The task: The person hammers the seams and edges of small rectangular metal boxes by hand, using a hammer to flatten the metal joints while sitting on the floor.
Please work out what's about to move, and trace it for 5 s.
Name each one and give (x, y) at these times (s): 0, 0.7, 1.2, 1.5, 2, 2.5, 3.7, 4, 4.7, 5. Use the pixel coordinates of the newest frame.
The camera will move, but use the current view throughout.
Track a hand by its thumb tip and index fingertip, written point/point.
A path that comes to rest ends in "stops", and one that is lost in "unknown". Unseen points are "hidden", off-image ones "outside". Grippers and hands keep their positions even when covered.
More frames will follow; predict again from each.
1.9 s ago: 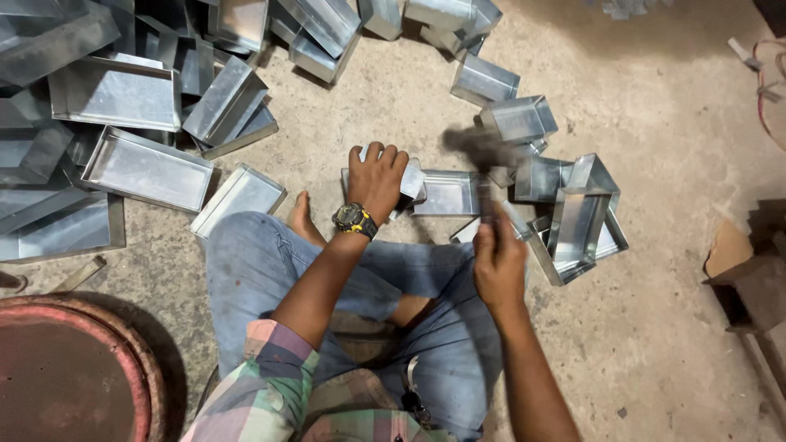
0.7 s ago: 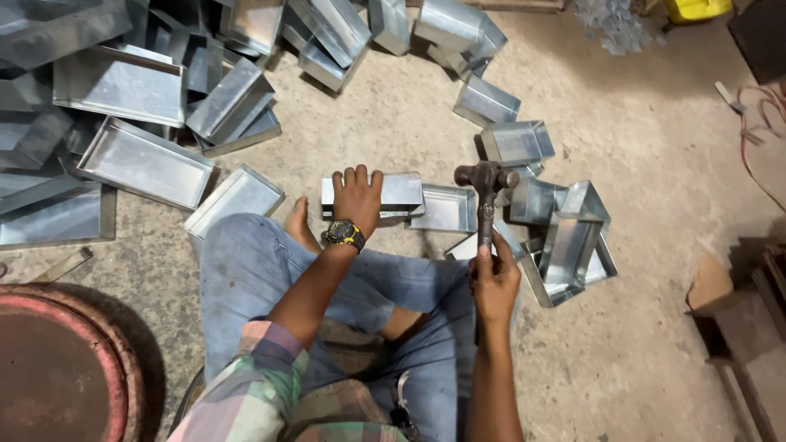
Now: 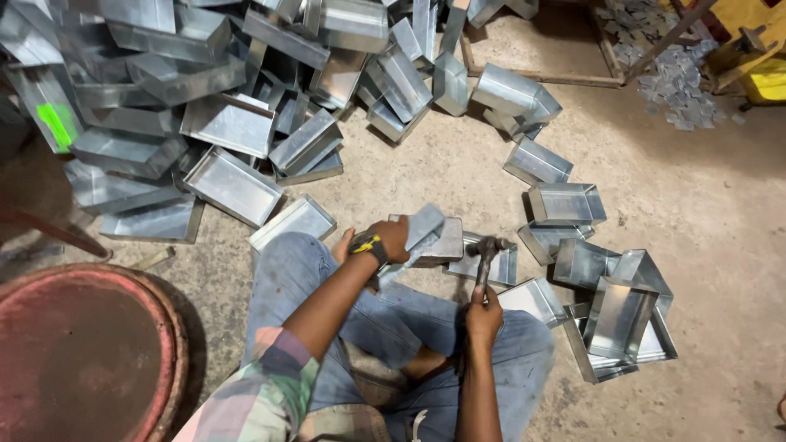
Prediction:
ball-peen hammer: (485, 266) (487, 282) (479, 275) (500, 272) (548, 278) (538, 275) (484, 251) (510, 246) (505, 260) (517, 254)
rectangular sheet-metal box: (411, 239) (374, 157) stops
rectangular sheet-metal box: (479, 259) (479, 259) (479, 259) (479, 259) (528, 240) (434, 234) (434, 218) (429, 235) (441, 246) (437, 221)
left hand: (404, 255)/(399, 225) (350, 136)/(319, 134) (399, 215)/(390, 212) (435, 240)/(433, 226) (497, 241)/(499, 240) (418, 247)/(424, 236) (447, 212)/(432, 183) (440, 231)/(429, 199) (423, 232)/(425, 217) (444, 236)/(434, 189)
right hand: (477, 291)/(481, 289) (477, 293)/(481, 294) (468, 295)/(466, 299) (489, 287)/(489, 288) (520, 289)/(531, 285) (521, 293)/(526, 284) (478, 277)/(491, 264) (495, 282)/(513, 266) (495, 288)/(511, 276) (502, 292)/(519, 276)

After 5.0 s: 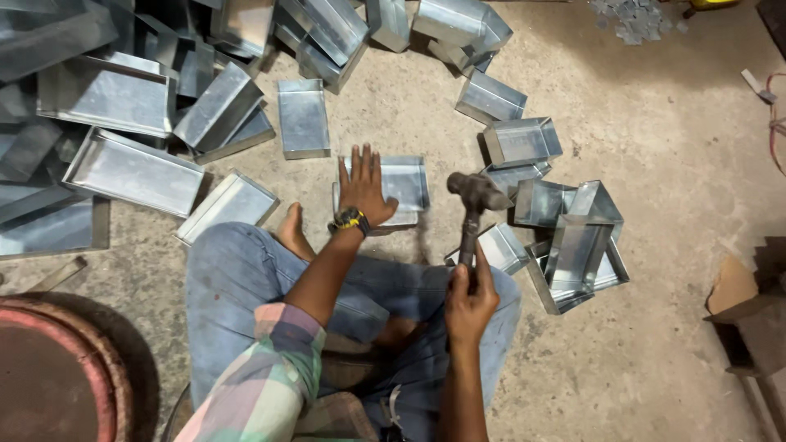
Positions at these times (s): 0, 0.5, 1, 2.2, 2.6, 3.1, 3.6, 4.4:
ball-peen hammer: (472, 221) (450, 221) (430, 204) (479, 222) (440, 220) (461, 227) (385, 220) (447, 222)
rectangular sheet-metal box: (384, 185) (377, 178) (375, 206) (374, 210) (371, 209) (379, 215) (375, 198) (356, 214)
left hand: (392, 204)/(373, 153) (386, 196)/(367, 146) (386, 229)/(370, 180) (375, 215)/(369, 191) (379, 216)/(368, 191) (364, 212)/(361, 180) (348, 217)/(338, 202) (352, 191)/(353, 184)
right hand: (460, 265)/(476, 243) (449, 257)/(460, 240) (429, 236)/(441, 215) (475, 267)/(486, 245) (441, 258)/(451, 236) (459, 270)/(468, 245) (388, 259)/(400, 232) (445, 283)/(463, 246)

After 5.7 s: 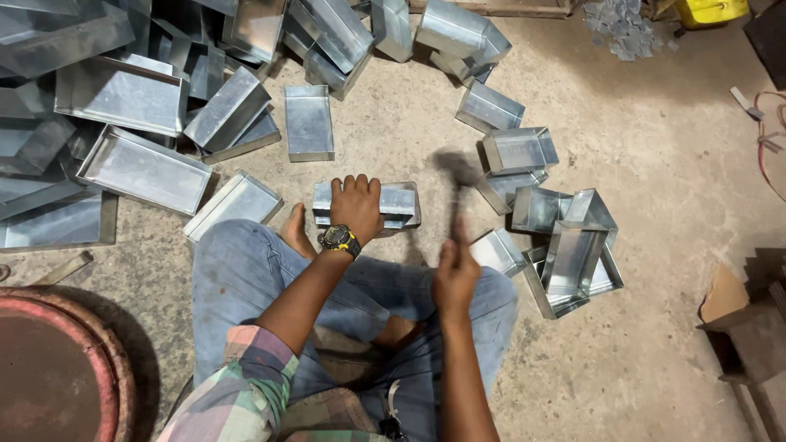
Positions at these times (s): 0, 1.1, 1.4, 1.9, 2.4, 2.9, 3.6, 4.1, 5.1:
ball-peen hammer: (457, 199) (448, 219) (463, 232) (456, 218) (398, 223) (463, 229) (445, 238) (452, 249) (482, 245)
rectangular sheet-metal box: (366, 204) (377, 202) (388, 205) (398, 200) (399, 198) (383, 201) (373, 193) (322, 170) (302, 119)
left hand: (374, 210)/(372, 192) (362, 206)/(362, 179) (342, 220)/(329, 193) (362, 220)/(346, 196) (358, 215)/(344, 195) (369, 193)/(371, 184) (359, 191)/(364, 179) (307, 201)/(296, 186) (447, 271)/(446, 261)
right hand: (447, 240)/(462, 214) (443, 262)/(456, 239) (450, 283)/(470, 254) (434, 268)/(452, 245) (399, 269)/(408, 241) (447, 282)/(470, 250) (443, 269)/(454, 248) (447, 273)/(457, 253) (469, 272)/(482, 257)

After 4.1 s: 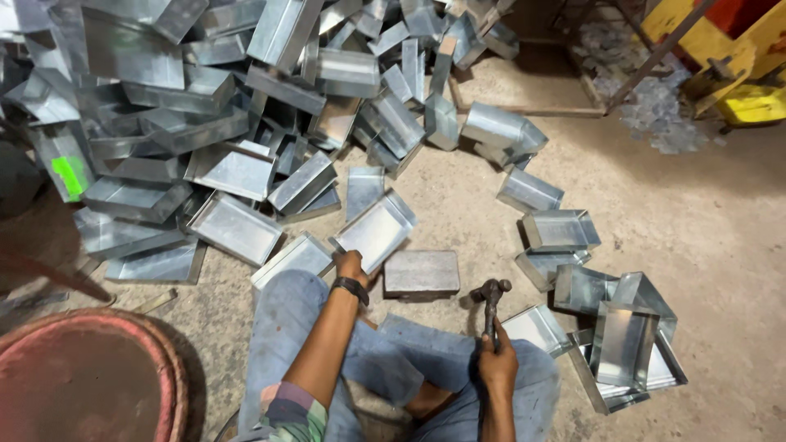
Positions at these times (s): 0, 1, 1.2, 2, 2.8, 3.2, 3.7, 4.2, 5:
ball-peen hammer: (491, 311) (522, 309) (525, 312) (524, 314) (554, 269) (493, 279) (516, 280) (489, 275) (501, 296)
rectangular sheet-metal box: (375, 231) (361, 186) stops
rectangular sheet-metal box: (536, 331) (538, 329) (533, 305) (424, 264) (427, 245) (426, 242) (422, 272) (422, 274) (438, 269)
left hand: (360, 255)/(351, 241) (487, 337)/(487, 326) (492, 305)/(489, 306) (458, 263)/(437, 240) (430, 249)/(416, 218) (430, 248)/(418, 216) (426, 288)/(414, 247) (425, 287)/(415, 247) (427, 287)/(424, 251)
right hand: (486, 334)/(497, 316) (507, 334)/(522, 321) (508, 337)/(523, 325) (507, 337)/(524, 323) (515, 313)/(543, 294) (484, 322)/(495, 300) (495, 323)/(511, 307) (479, 320)/(492, 300) (489, 326)/(504, 309)

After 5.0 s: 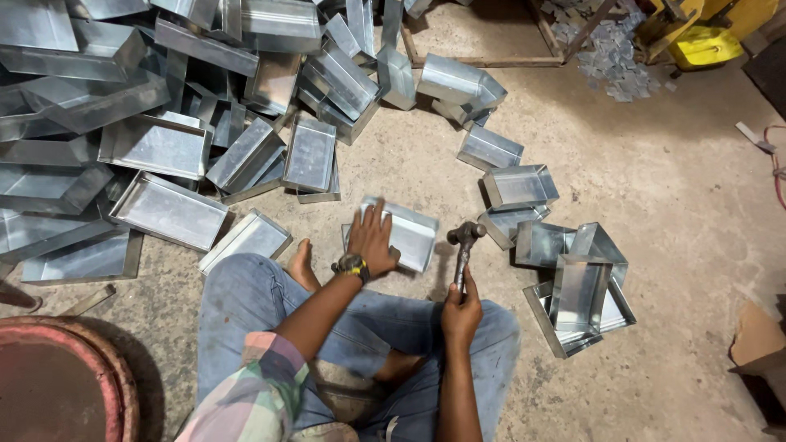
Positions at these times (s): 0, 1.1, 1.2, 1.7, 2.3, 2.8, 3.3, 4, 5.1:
ball-peen hammer: (463, 255) (451, 235) (435, 235) (438, 224) (457, 222) (463, 256) (513, 233) (486, 241) (504, 267)
rectangular sheet-metal box: (397, 235) (384, 212) (381, 206) (382, 238) (383, 238) (388, 245) (384, 235) stops
left hand: (389, 254)/(383, 217) (393, 223)/(381, 200) (394, 223)/(381, 199) (396, 256)/(385, 228) (395, 253)/(381, 228) (382, 223)/(381, 221) (389, 241)/(385, 214) (388, 234)/(383, 214) (346, 242)/(335, 222)
right hand: (453, 287)/(467, 269) (444, 267)/(455, 248) (435, 277)/(443, 254) (434, 260)/(445, 238) (445, 259)/(458, 238) (457, 290)/(470, 270) (485, 283)/(513, 259) (464, 281)/(488, 257) (450, 290)/(473, 272)

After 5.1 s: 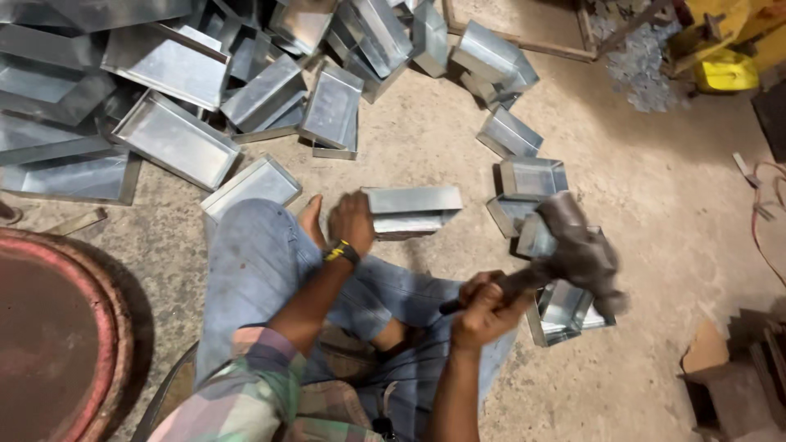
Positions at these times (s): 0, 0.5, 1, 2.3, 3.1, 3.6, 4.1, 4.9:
ball-peen hammer: (547, 270) (420, 228) (552, 237) (454, 225) (481, 244) (481, 248) (486, 251) (445, 241)
rectangular sheet-metal box: (409, 209) (414, 205) (419, 212) (392, 200) (393, 204) (405, 225) (414, 265) (368, 200)
left hand: (366, 212)/(359, 188) (375, 218)/(369, 197) (417, 200)/(419, 193) (396, 199)/(398, 188) (359, 212)/(349, 161) (406, 238)/(393, 205) (410, 292)/(427, 238) (374, 187)/(361, 173)
right hand: (486, 282)/(512, 269) (409, 259)/(430, 235) (516, 285)/(547, 258) (449, 262)/(460, 246) (466, 274)/(476, 262) (466, 277)/(476, 266) (471, 278)/(478, 267) (440, 274)/(449, 260)

